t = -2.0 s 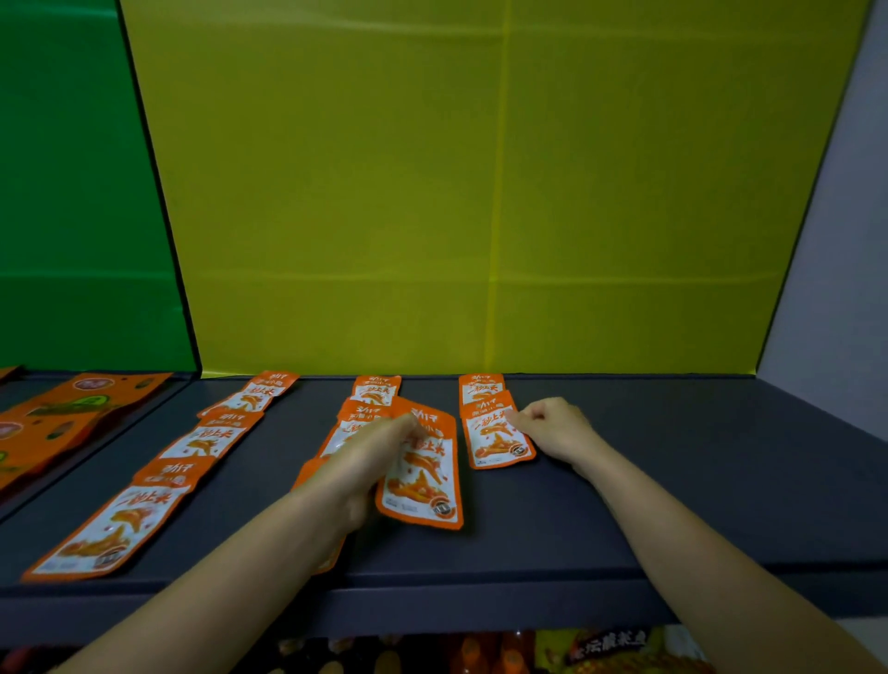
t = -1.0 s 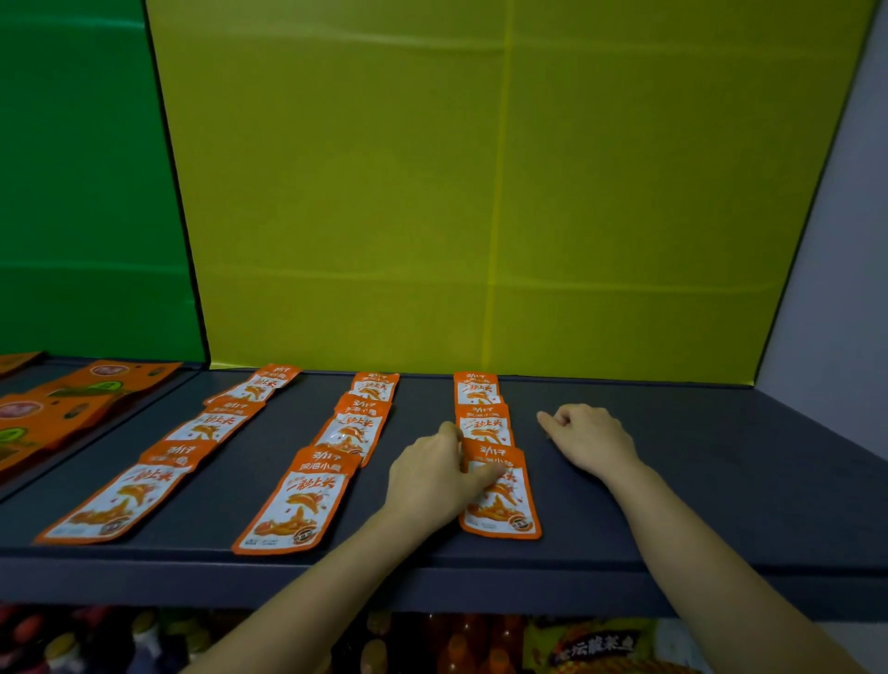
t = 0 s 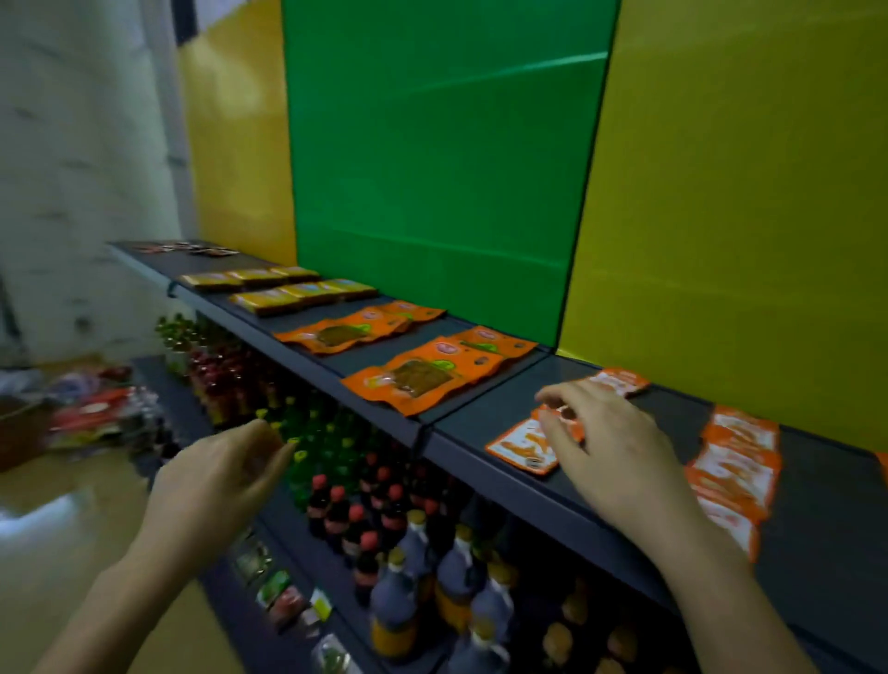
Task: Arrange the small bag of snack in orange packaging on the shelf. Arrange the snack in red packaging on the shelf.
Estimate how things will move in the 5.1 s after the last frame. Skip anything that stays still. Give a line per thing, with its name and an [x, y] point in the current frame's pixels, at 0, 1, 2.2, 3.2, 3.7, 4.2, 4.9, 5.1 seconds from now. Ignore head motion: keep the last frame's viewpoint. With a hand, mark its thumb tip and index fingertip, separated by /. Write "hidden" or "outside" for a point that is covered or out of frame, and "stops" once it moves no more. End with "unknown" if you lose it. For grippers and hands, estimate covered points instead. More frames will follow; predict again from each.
left hand: [293, 453]/[279, 459] outside outside [143, 236]/[141, 238] [161, 246]/[162, 242] [165, 248]/[169, 249] [146, 249]/[167, 249] [150, 245]/[157, 243]
right hand: [538, 400]/[531, 386] [157, 377]/[161, 374] [93, 264]/[99, 265] [208, 243]/[224, 250] [201, 243]/[235, 247] [202, 247]/[214, 251] [197, 245]/[215, 244] [196, 243]/[212, 242]

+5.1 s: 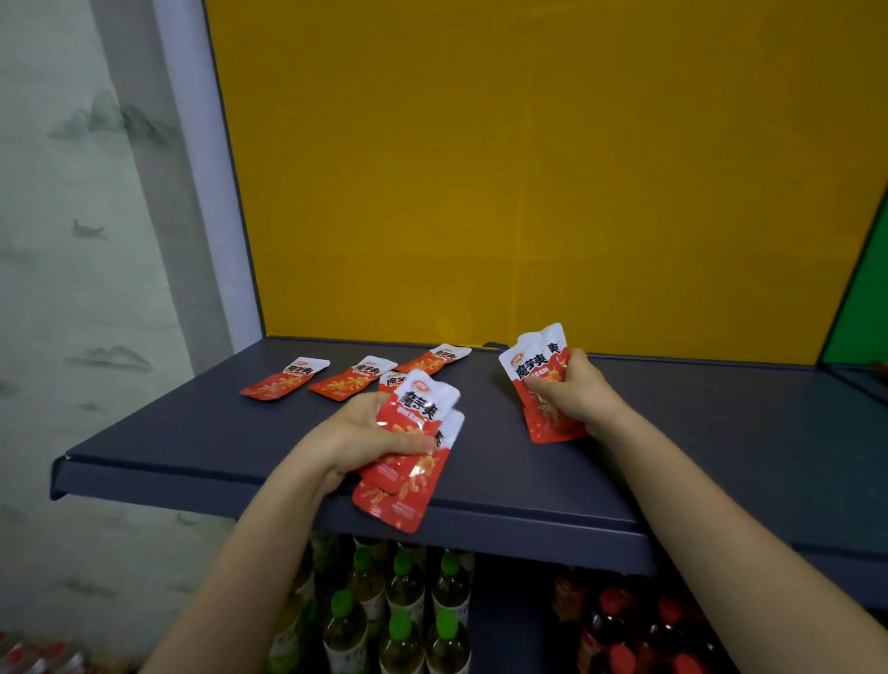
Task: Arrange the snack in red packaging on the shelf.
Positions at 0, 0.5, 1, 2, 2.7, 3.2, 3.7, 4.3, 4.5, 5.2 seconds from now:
red and white snack packet: [541, 393] [841, 439] hidden hidden hidden hidden hidden hidden hidden outside
red and white snack packet: [555, 382] [850, 431] hidden hidden hidden hidden hidden hidden outside outside
red and white snack packet: [554, 396] [816, 444] hidden hidden hidden hidden hidden hidden outside outside
red and white snack packet: [408, 428] [564, 374] outside hidden hidden hidden hidden hidden hidden outside
red and white snack packet: [408, 477] [572, 415] outside hidden hidden hidden hidden hidden hidden hidden
left hand: [437, 444]/[427, 423] [583, 379]/[589, 358] outside unknown
right hand: [524, 375]/[549, 359] [810, 402]/[817, 384] unknown

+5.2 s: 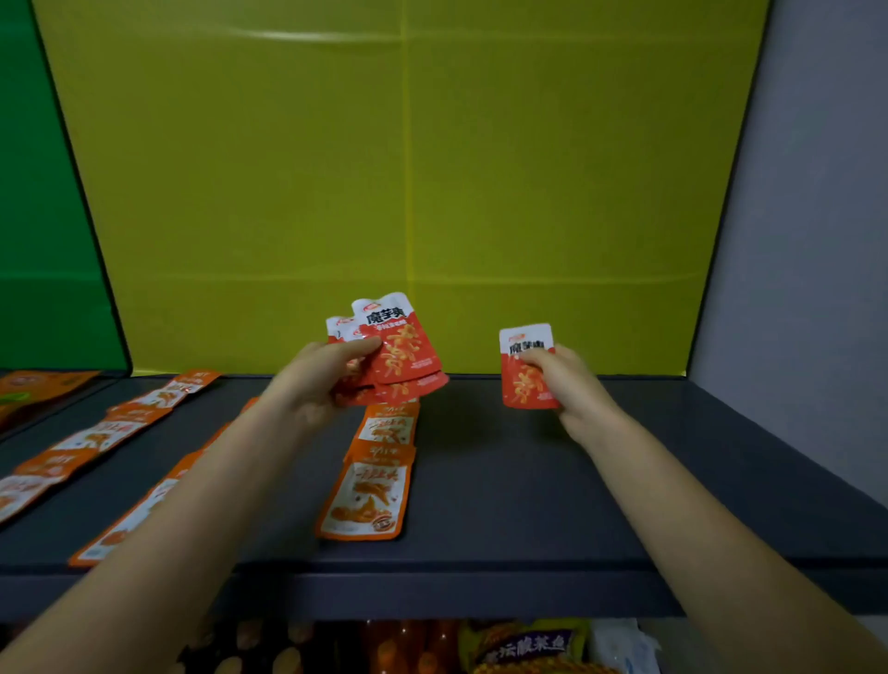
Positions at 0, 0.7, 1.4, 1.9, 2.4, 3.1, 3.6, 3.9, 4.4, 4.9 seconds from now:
red and white snack packet: [529, 367] [495, 394] [485, 392] stops
red and white snack packet: [397, 338] [411, 364] [425, 381] [471, 367] [495, 432] [487, 442] [486, 433] stops
red and white snack packet: [395, 364] [414, 387] [427, 407] [431, 388] [407, 380] [430, 413] [500, 476] [499, 496] [503, 512] [503, 512]
red and white snack packet: [350, 347] [383, 357] [397, 372] [398, 367] [373, 361] [404, 383] [411, 390] [399, 376] [507, 405] [604, 375]
red and white snack packet: hidden hidden hidden hidden hidden hidden [410, 443] [401, 429] [488, 462] [521, 424]
left hand: [387, 343]/[386, 346] [408, 362]/[408, 364] [420, 375]/[421, 376] [414, 362]/[426, 367] [391, 357]/[398, 362] [421, 381]/[431, 389] [411, 383]/[419, 384] [399, 369]/[407, 370] [506, 400]/[502, 396] [514, 401]/[508, 383]
right hand: [517, 355]/[513, 348] [493, 380]/[523, 375] [478, 339]/[488, 371] [476, 347]/[484, 367] [499, 408]/[511, 428] [498, 387]/[520, 436] [502, 425]/[529, 462] [498, 447]/[533, 480] [519, 391]/[522, 425] [594, 364]/[610, 384]

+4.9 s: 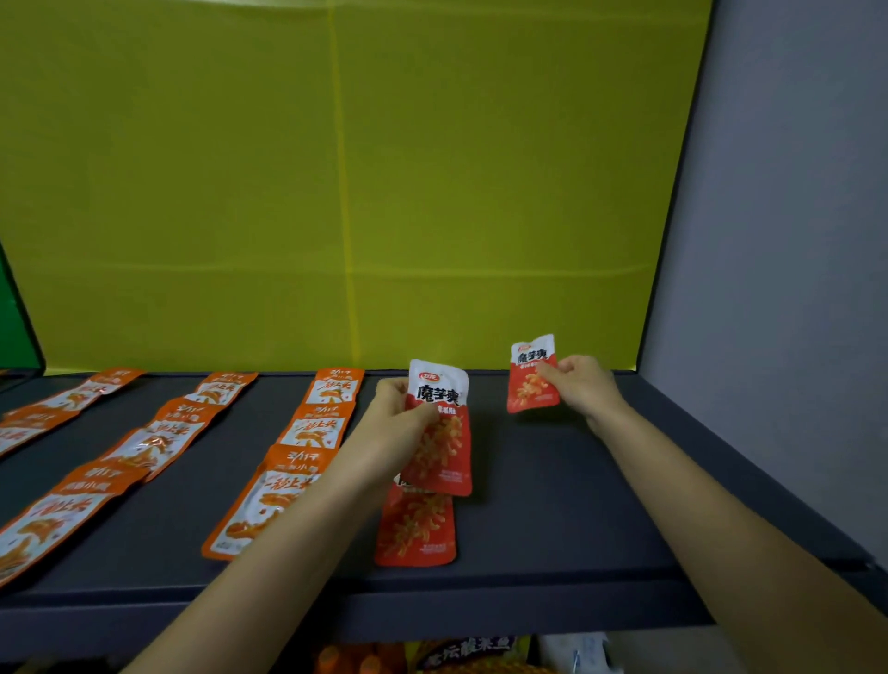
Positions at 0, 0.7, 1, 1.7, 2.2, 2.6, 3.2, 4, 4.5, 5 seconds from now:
red and white snack packet: [533, 374] [520, 391] [533, 386] [533, 386] hidden hidden hidden hidden hidden hidden
red and white snack packet: [437, 428] [475, 453] [522, 418] [552, 437] [479, 426] hidden hidden hidden hidden hidden
left hand: [437, 402]/[435, 383] [458, 405]/[458, 422] [493, 387]/[496, 388] [517, 420]/[518, 415] [82, 505]/[88, 509] unknown
right hand: [535, 360]/[549, 382] [522, 374]/[547, 386] [555, 371]/[568, 390] [610, 419]/[620, 427] [443, 420]/[436, 409] outside unknown

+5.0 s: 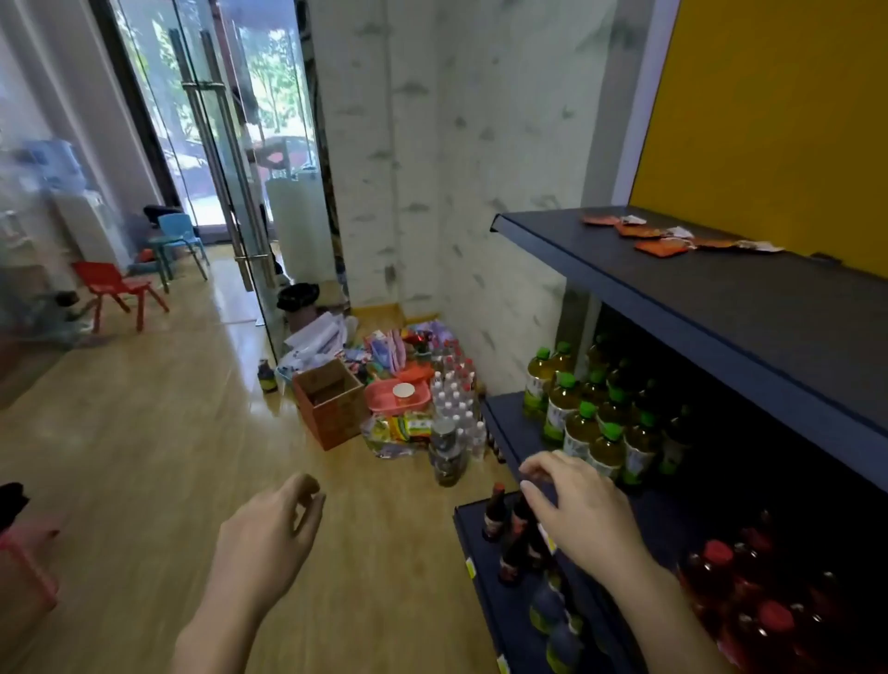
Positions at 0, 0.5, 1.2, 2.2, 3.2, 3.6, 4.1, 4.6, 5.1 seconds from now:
pair of red snack packets: [631, 227] [631, 227] [631, 227] [655, 226] [682, 229] [714, 366] outside hidden hidden
red and white snack packet: [666, 246] [666, 246] [658, 243] [749, 234] [761, 251] [668, 631] hidden hidden hidden
red and white snack packet: [735, 245] [735, 245] [735, 245] [742, 247] [758, 253] [652, 607] hidden hidden hidden
left hand: [328, 487]/[323, 488] [419, 288]/[417, 288] [593, 196]/[592, 206] [667, 212]/[671, 215] [694, 209]/[697, 200] [713, 323]/[745, 311] outside unknown
right hand: [524, 468]/[517, 459] [521, 291]/[521, 291] [650, 215]/[656, 234] [722, 211]/[761, 220] [730, 221]/[748, 228] [666, 513]/[688, 540] unknown

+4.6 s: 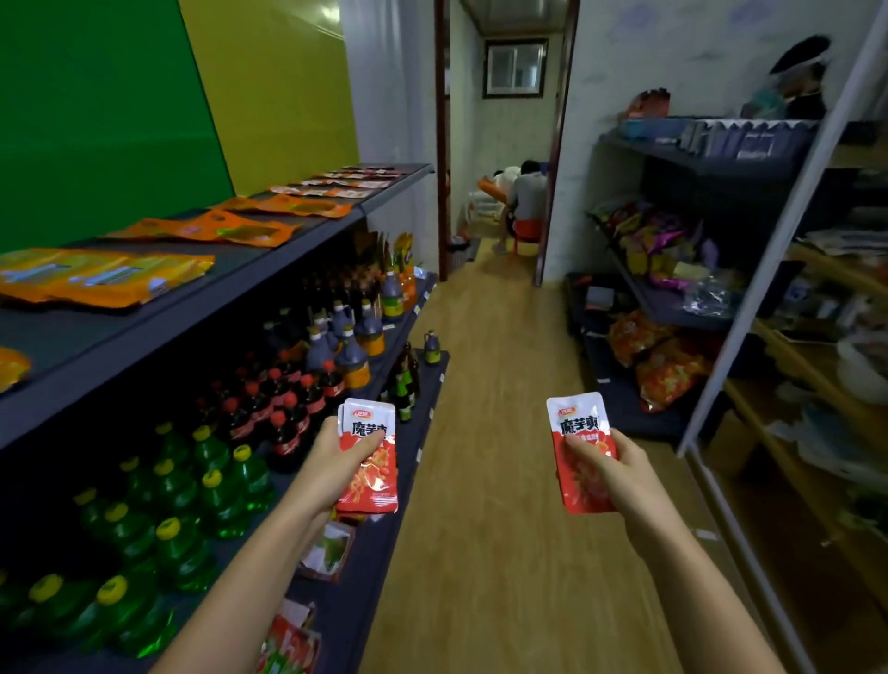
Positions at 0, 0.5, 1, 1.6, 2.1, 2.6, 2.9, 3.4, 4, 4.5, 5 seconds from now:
pair of red snack packets: [366, 456] [411, 312] [455, 253] [455, 229] [442, 214] [437, 185] [427, 171] [405, 161] [394, 154] [393, 157] [388, 144]
red and white snack packet: [584, 452] [542, 298] [553, 230] [517, 213] [483, 196] [455, 165] [440, 154] [418, 147] [406, 162] stops
red and white snack packet: [584, 454] [542, 298] [553, 231] [517, 214] [482, 199] [451, 171] [433, 161] [410, 155] [394, 150] [395, 153] [391, 140]
left hand: [383, 430]/[372, 420] [422, 290]/[416, 285] [466, 228]/[456, 230] [462, 213]/[455, 212] [448, 199]/[441, 199] [439, 172]/[434, 173] [429, 155]/[424, 159] [409, 148]/[402, 147] [394, 143]/[384, 145] [396, 146]/[385, 147] [391, 135]/[393, 137]
right hand: [565, 435]/[565, 429] [531, 288]/[531, 289] [545, 225]/[544, 226] [510, 211]/[509, 213] [477, 196]/[475, 197] [447, 166]/[444, 167] [430, 154]/[428, 155] [407, 146]/[403, 148] [396, 158]/[397, 166] [395, 161]/[393, 167] [387, 137]/[391, 138]

